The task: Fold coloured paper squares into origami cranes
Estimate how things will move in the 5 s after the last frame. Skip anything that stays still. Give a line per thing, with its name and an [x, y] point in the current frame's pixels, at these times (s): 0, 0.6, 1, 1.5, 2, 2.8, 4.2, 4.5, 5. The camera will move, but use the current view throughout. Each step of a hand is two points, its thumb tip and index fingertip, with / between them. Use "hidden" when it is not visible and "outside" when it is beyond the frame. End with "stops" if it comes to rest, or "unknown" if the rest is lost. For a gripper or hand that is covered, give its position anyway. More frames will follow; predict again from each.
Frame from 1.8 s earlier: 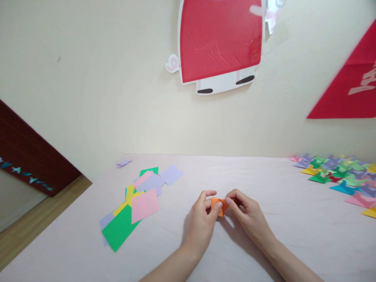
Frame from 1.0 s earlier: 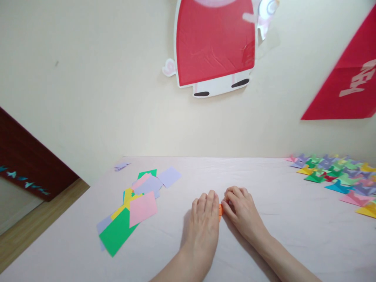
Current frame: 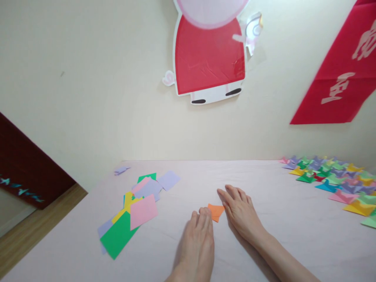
orange origami paper: [216, 212] [214, 215] [214, 217] [213, 217] [212, 216] [215, 215] [215, 219] [215, 219] [218, 199]
left hand: [204, 234]/[210, 215] [213, 221]/[213, 219] [207, 221]/[217, 209] [202, 217]/[211, 219] [209, 221]/[211, 222] [211, 210]/[214, 213] [214, 212]/[216, 215] [214, 207]/[215, 214] [217, 197]/[214, 193]
right hand: [227, 200]/[218, 192] [221, 204]/[215, 206] [220, 202]/[216, 205] [218, 223]/[213, 225] [221, 217]/[220, 223] [219, 209]/[221, 214] [216, 211]/[217, 212] [215, 212]/[217, 212] [222, 196]/[225, 203]

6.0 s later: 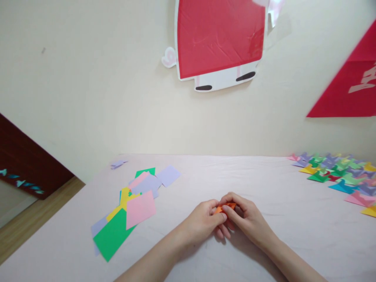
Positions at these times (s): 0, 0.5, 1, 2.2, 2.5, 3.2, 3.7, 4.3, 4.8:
orange origami paper: [223, 208] [223, 207] [222, 205] [222, 210] [225, 208] [219, 210] stops
left hand: [232, 218]/[230, 215] [225, 201]/[224, 212] [222, 199]/[222, 211] [225, 233]/[219, 207] [236, 245]/[223, 208] [239, 248]/[225, 212] [238, 251]/[221, 213] [243, 263]/[220, 217] [236, 261]/[215, 219]
right hand: [223, 206]/[220, 209] [226, 203]/[223, 205] [227, 198]/[228, 208] [230, 198]/[228, 205] [228, 198]/[228, 206] [229, 200]/[225, 192] [225, 202]/[218, 189] [225, 202]/[220, 189] [229, 201]/[220, 189]

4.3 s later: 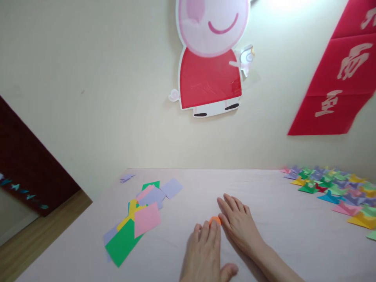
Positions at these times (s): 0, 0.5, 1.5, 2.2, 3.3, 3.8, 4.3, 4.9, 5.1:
left hand: [239, 268]/[219, 226] [233, 267]/[214, 229] [215, 224]/[212, 217] [213, 228]/[212, 224] [216, 230]/[212, 224] [215, 222]/[212, 223] [213, 218]/[212, 223] [215, 216]/[212, 222] [216, 217]/[214, 224]
right hand: [224, 212]/[218, 200] [227, 211]/[218, 200] [222, 220]/[216, 219] [222, 220]/[219, 226] [220, 225]/[219, 226] [219, 218]/[220, 224] [219, 214]/[223, 222] [218, 215]/[219, 219] [218, 214]/[222, 223]

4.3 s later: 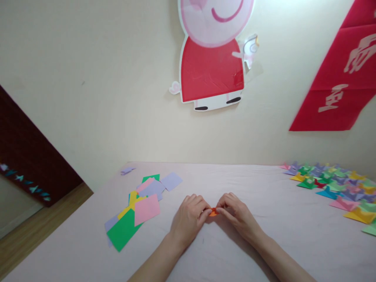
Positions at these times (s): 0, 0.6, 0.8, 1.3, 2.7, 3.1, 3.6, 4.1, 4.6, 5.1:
left hand: [211, 210]/[209, 214] [213, 208]/[209, 214] [214, 209]/[211, 215] [214, 209]/[211, 216] [214, 208]/[214, 213] [214, 207]/[213, 213] [213, 206]/[212, 211] [210, 204]/[211, 206] stops

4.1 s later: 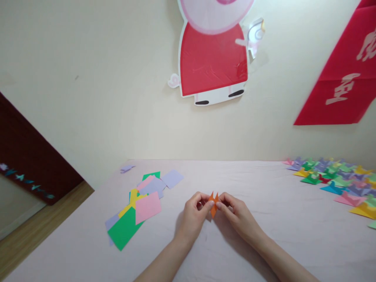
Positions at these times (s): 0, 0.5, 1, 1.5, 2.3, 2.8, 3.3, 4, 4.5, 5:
orange origami paper: [214, 205] [215, 206] [216, 206] [219, 203] [216, 204] [217, 203] [221, 201] [222, 207] [218, 204] [219, 205]
left hand: [213, 201]/[213, 204] [213, 201]/[213, 204] [213, 201]/[213, 205] [216, 203]/[214, 206] [214, 201]/[213, 207] [220, 205]/[217, 214] [220, 209]/[217, 217] [218, 207]/[218, 214] [217, 203]/[215, 207] [216, 200]/[216, 202]
right hand: [216, 202]/[219, 211] [214, 204]/[218, 210] [215, 205]/[218, 212] [216, 201]/[220, 209] [216, 201]/[218, 208] [218, 199]/[221, 206] [222, 196]/[223, 204] [219, 200]/[223, 208] [218, 200]/[220, 206] [218, 200]/[220, 203]

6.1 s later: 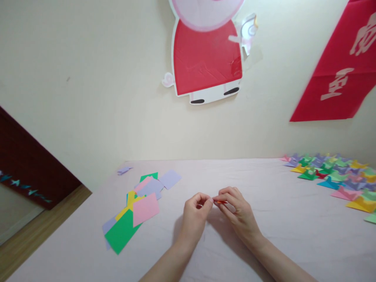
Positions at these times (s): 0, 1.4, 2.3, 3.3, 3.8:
right hand: [218, 201]/[213, 203] [217, 199]/[218, 204] [218, 197]/[223, 197] [215, 198]/[219, 205] [215, 198]/[219, 205]

